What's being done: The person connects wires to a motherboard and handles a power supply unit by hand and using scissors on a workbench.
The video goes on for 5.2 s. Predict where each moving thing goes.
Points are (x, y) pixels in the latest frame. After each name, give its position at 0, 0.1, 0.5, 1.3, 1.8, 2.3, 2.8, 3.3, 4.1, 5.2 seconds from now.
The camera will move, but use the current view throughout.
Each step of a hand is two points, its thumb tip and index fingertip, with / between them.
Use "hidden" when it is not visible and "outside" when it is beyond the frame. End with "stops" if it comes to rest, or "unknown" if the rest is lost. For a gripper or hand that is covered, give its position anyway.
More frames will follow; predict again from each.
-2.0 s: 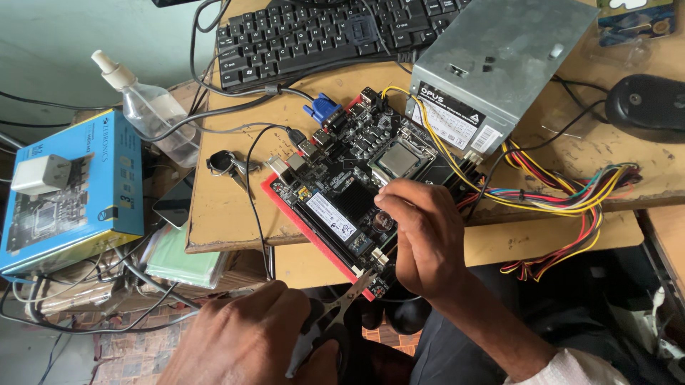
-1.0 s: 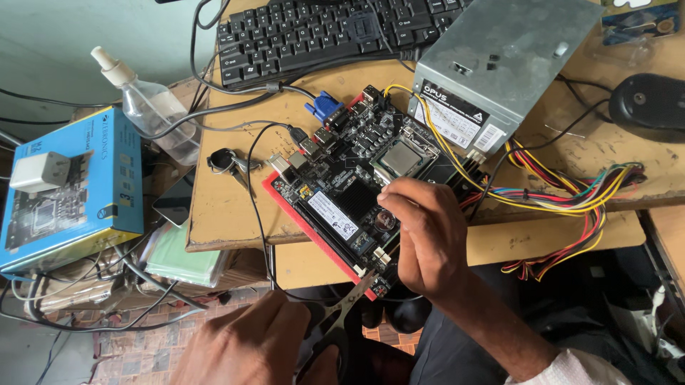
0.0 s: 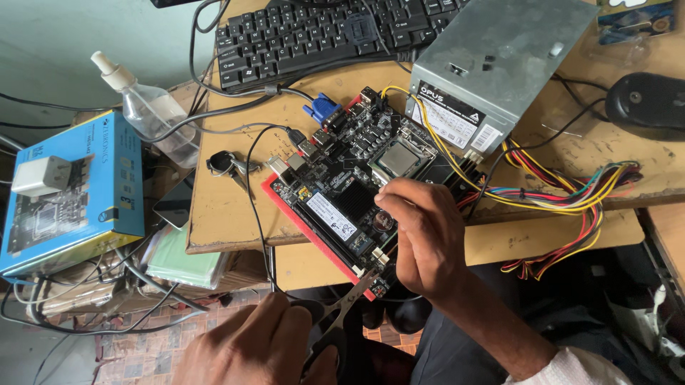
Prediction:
black-handled scissors: (333, 317) (333, 315) (332, 314) (331, 310) (329, 311) (203, 235) (241, 206) (233, 212) stops
left hand: (323, 355)/(291, 345) (323, 355)/(291, 345) (323, 354)/(291, 333) (318, 346)/(296, 321) (315, 346)/(293, 324) (194, 261)/(185, 242) (221, 208)/(216, 207) (369, 301)/(361, 288) (344, 350)/(328, 322) (348, 333)/(321, 319)
right hand: (399, 211)/(382, 196) (399, 211)/(381, 194) (399, 211)/(382, 196) (399, 209)/(382, 193) (399, 209)/(382, 194) (398, 214)/(381, 197) (402, 212)/(384, 194) (402, 219)/(383, 198) (375, 231)/(382, 201) (405, 226)/(379, 203)

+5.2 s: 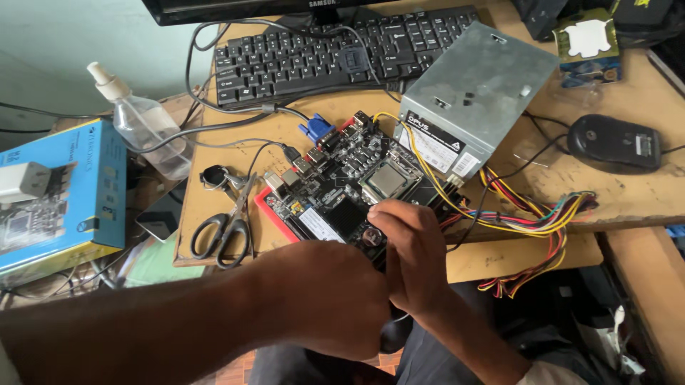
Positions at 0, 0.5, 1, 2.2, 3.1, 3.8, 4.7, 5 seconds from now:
left hand: (342, 332)/(318, 319) (348, 324)/(331, 314) (320, 299)/(325, 287) (324, 336)/(333, 304) (401, 335)/(392, 287) (384, 328)/(382, 282) (335, 302)/(336, 275) (358, 308)/(357, 281)
right hand: (396, 235)/(376, 212) (390, 240)/(376, 211) (394, 228)/(379, 208) (391, 229)/(375, 214) (411, 325)/(389, 285) (421, 303)/(390, 277) (414, 200)/(401, 185) (396, 197)/(378, 188)

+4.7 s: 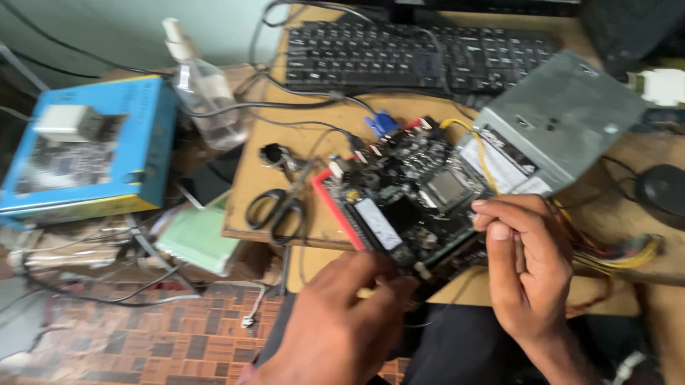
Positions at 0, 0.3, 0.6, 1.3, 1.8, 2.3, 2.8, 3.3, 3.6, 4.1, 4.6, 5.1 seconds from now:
left hand: (394, 308)/(403, 282) (415, 319)/(417, 292) (418, 340)/(407, 315) (398, 274)/(395, 265) (369, 267)/(368, 260) (331, 261)/(328, 263) (331, 251)/(329, 244) (334, 248)/(337, 235) (328, 256)/(329, 246) (396, 282)/(406, 265) (419, 307)/(420, 289) (413, 326)/(413, 309)
right hand: (494, 222)/(482, 205) (470, 216)/(454, 203) (463, 224)/(447, 208) (444, 219)/(440, 201) (451, 219)/(446, 208) (453, 228)/(445, 204) (450, 218)/(445, 205) (452, 217)/(447, 206) (457, 221)/(451, 204) (456, 218)/(450, 209) (469, 235)/(454, 216) (468, 233)/(453, 216)

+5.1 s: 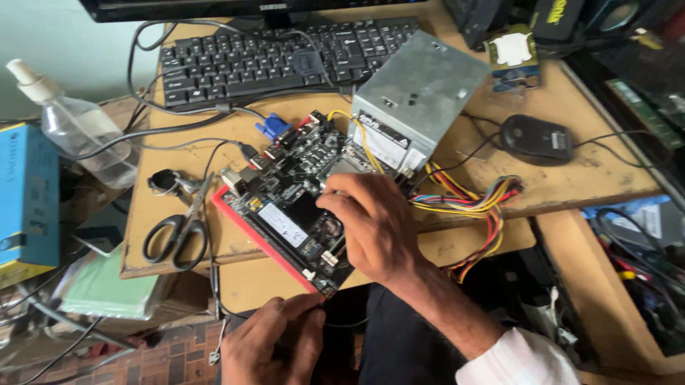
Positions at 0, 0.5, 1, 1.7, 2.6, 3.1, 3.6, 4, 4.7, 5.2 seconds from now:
black-handled scissors: (185, 224) (185, 224) (194, 225) (279, 349) (311, 298) (312, 298) (290, 356) (310, 350) (295, 303) hidden
left hand: (316, 312)/(311, 295) (341, 351)/(334, 303) (211, 246)/(171, 209) (272, 363)/(272, 337) (297, 328)/(299, 305) (300, 325)/(296, 325) (282, 377)/(283, 362) (304, 366)/(296, 372) (291, 319)/(283, 327) (288, 317)/(289, 306)
right hand: (342, 212)/(325, 200) (340, 211)/(324, 201) (339, 205)/(322, 200) (328, 190)/(324, 192) (325, 198)/(315, 193) stops

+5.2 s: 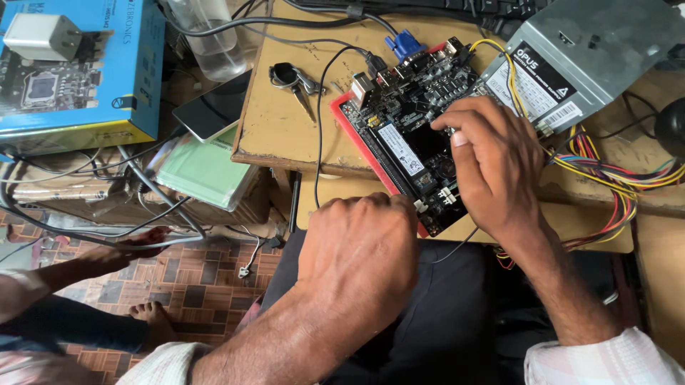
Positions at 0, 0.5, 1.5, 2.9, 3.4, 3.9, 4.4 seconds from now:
left hand: (391, 243)/(391, 233) (396, 244)/(393, 243) (415, 237)/(402, 231) (435, 235)/(424, 228) (413, 241)/(402, 227) (423, 242)/(417, 224) (426, 239)/(435, 217)
right hand: (459, 135)/(441, 126) (458, 136)/(440, 126) (452, 144)/(432, 131) (494, 139)/(472, 120) (500, 138)/(481, 128) (482, 159)/(469, 141) (479, 163)/(462, 141)

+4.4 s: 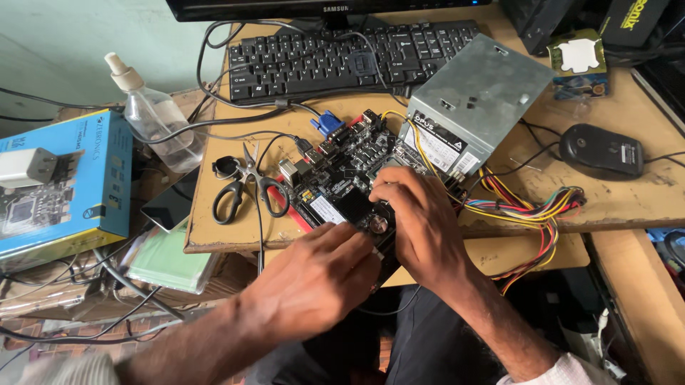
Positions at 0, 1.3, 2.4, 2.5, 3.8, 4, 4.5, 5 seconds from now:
left hand: (361, 288)/(365, 267) (364, 301)/(356, 282) (313, 243)/(307, 237) (323, 295)/(314, 293) (363, 296)/(365, 274) (368, 294)/(356, 281) (363, 296)/(356, 296) (368, 306)/(360, 290)
right hand: (400, 209)/(378, 194) (389, 184)/(383, 180) (382, 187)/(378, 188) (382, 187)/(379, 188) (381, 187)/(380, 186) (382, 190)/(379, 189) (382, 194)/(378, 192) (382, 196)/(379, 196)

